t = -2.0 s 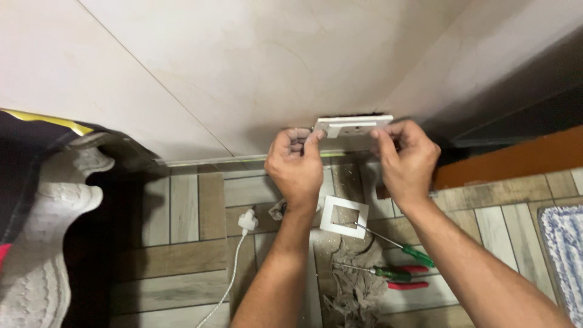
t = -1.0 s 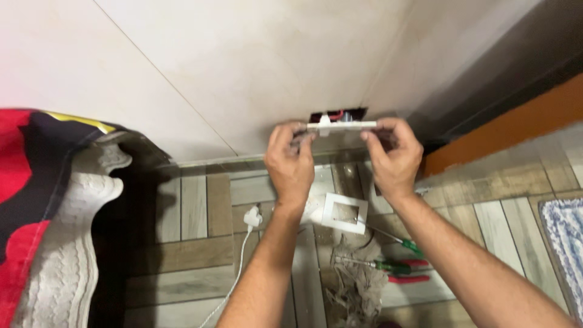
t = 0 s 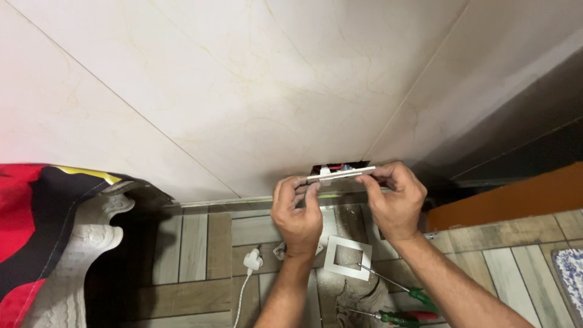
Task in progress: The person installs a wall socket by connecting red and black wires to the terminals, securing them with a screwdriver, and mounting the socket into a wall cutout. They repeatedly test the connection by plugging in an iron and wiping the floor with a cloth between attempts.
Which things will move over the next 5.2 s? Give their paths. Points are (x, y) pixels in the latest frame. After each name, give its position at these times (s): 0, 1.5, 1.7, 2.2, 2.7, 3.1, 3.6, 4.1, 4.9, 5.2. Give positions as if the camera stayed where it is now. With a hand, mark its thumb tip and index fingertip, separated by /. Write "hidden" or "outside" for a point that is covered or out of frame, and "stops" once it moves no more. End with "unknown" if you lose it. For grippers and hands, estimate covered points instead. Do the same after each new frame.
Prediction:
white wall socket plate with switch: (341, 174) (330, 208) stops
crumpled grey-brown cloth: (361, 305) (361, 305) (361, 305) (361, 305) (361, 305) (361, 305) outside (326, 316) (337, 312) (337, 310)
long thin metal screw: hidden (296, 296) (296, 296) (287, 293) (279, 291) (305, 292) hidden hidden hidden (306, 308)
left hand: (313, 182)/(306, 178) (277, 248)/(268, 237) (269, 262)/(263, 252) (256, 286)/(259, 283) (279, 293)/(278, 283) (310, 284)/(311, 273) (311, 291)/(312, 285) (317, 298)/(320, 296) (323, 303)/(324, 298) (304, 289)/(306, 285)
right hand: (361, 173)/(375, 175) (334, 260)/(339, 247) (339, 279)/(340, 263) (299, 280)/(301, 274) (299, 285)/(296, 280) (314, 282)/(313, 277) outside/(361, 318) outside/(328, 311) (349, 291)/(344, 286) (361, 293)/(355, 283)

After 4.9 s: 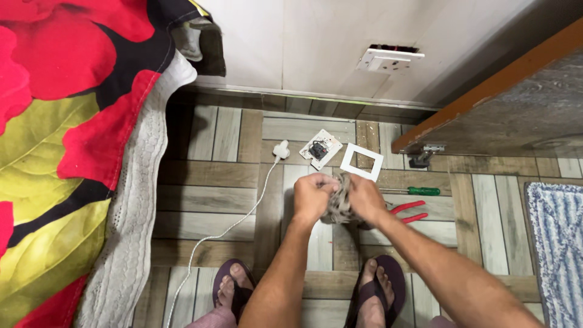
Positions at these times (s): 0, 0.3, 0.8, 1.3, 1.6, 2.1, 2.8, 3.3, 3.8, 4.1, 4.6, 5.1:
crumpled grey-brown cloth: (340, 200) (348, 183) (327, 191) (331, 200) (371, 203) stops
long thin metal screw: hidden (328, 170) (313, 167) (300, 163) (276, 163) (211, 162) outside outside outside outside (122, 101) hidden
small brass washer: outside outside outside outside outside outside hidden hidden outside (22, 114) (143, 90) hidden
left hand: (334, 183)/(336, 179) (322, 169)/(323, 165) (315, 171)/(316, 167) (296, 161)/(295, 157) (319, 163)/(319, 159) (292, 51)/(287, 47) outside outside outside outside (98, 82)/(117, 75) unknown
right hand: (353, 184)/(349, 182) (367, 176)/(363, 170) (336, 181)/(339, 179) (335, 200)/(333, 184) (324, 171)/(322, 163) (313, 107)/(315, 107) (16, 135)/(3, 125) outside outside (22, 115)/(11, 105) (181, 104)/(175, 90) unknown

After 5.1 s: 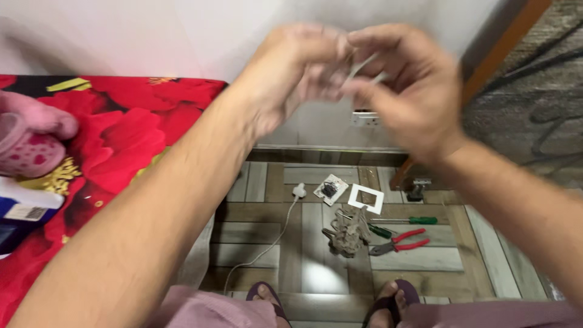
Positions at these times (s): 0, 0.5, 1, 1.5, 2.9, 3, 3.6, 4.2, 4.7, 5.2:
white wall socket plate with switch: (366, 118) (366, 118) (366, 118) (366, 118) (374, 133) stops
long thin metal screw: (362, 66) (383, 100) (393, 116) (394, 150) (389, 145) (388, 146) (389, 145) (390, 145) hidden hidden
left hand: (339, 51)/(347, 56) (424, 51)/(425, 51) (386, 110)/(387, 109) (364, 141)/(363, 146) (372, 134)/(365, 138) (372, 134)/(364, 142) (374, 135)/(367, 136) (374, 135)/(368, 140) (376, 134)/(365, 137) (373, 134)/(361, 141)
right hand: (352, 84)/(355, 50) (435, 78)/(441, 64) (404, 122)/(403, 118) (395, 155)/(396, 154) (392, 154)/(393, 152) (392, 154)/(394, 152) (392, 152)/(392, 151) (393, 150)/(395, 149) (393, 143)/(395, 142) (390, 141)/(392, 140)

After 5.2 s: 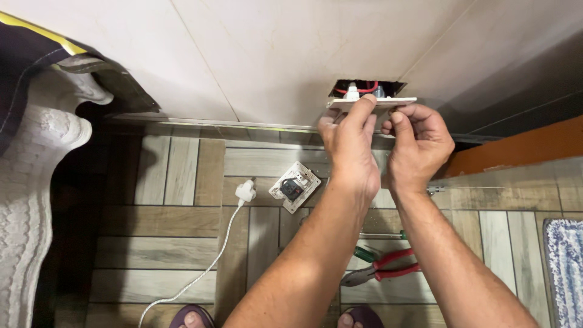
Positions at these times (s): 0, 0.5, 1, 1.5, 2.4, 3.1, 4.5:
left hand: (369, 98)/(342, 102) (371, 97)/(348, 100) (375, 97)/(350, 100) (372, 95)/(351, 99) (370, 92)/(358, 98) (375, 95)/(364, 99) (373, 94)/(363, 101)
right hand: (398, 110)/(402, 110) (397, 110)/(401, 111) (401, 110)/(398, 115) (404, 108)/(392, 116) (402, 107)/(400, 114) (407, 109)/(394, 116) (408, 105)/(393, 115)

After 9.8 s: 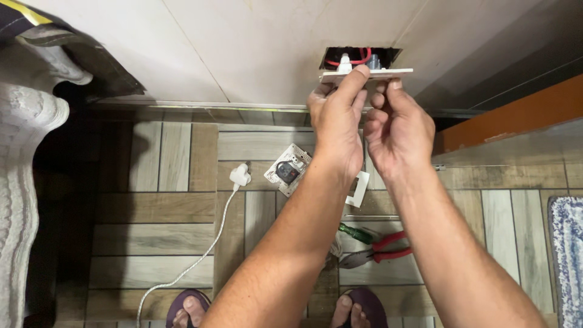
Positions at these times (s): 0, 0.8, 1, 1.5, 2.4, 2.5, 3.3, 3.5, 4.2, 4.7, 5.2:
crumpled grey-brown cloth: (334, 250) (334, 250) (334, 250) (334, 250) (334, 250) (334, 250) (334, 250) (334, 250) (442, 226) (401, 264) (422, 268)
left hand: (362, 69)/(353, 69) (359, 68)/(344, 75) (362, 66)/(347, 74) (362, 67)/(352, 74) (357, 68)/(351, 75) (358, 67)/(352, 77) (278, 139)/(270, 128) (267, 174)/(266, 166) (251, 202)/(253, 190) (291, 208)/(295, 196) (282, 216)/(286, 207)
right hand: (398, 82)/(389, 86) (400, 79)/(392, 83) (393, 79)/(387, 84) (399, 75)/(383, 87) (399, 76)/(393, 84) (400, 79)/(383, 86) (385, 182)/(374, 179) (347, 247)/(343, 219) (475, 237)/(460, 222) (420, 255)/(423, 245) (379, 233)/(378, 228)

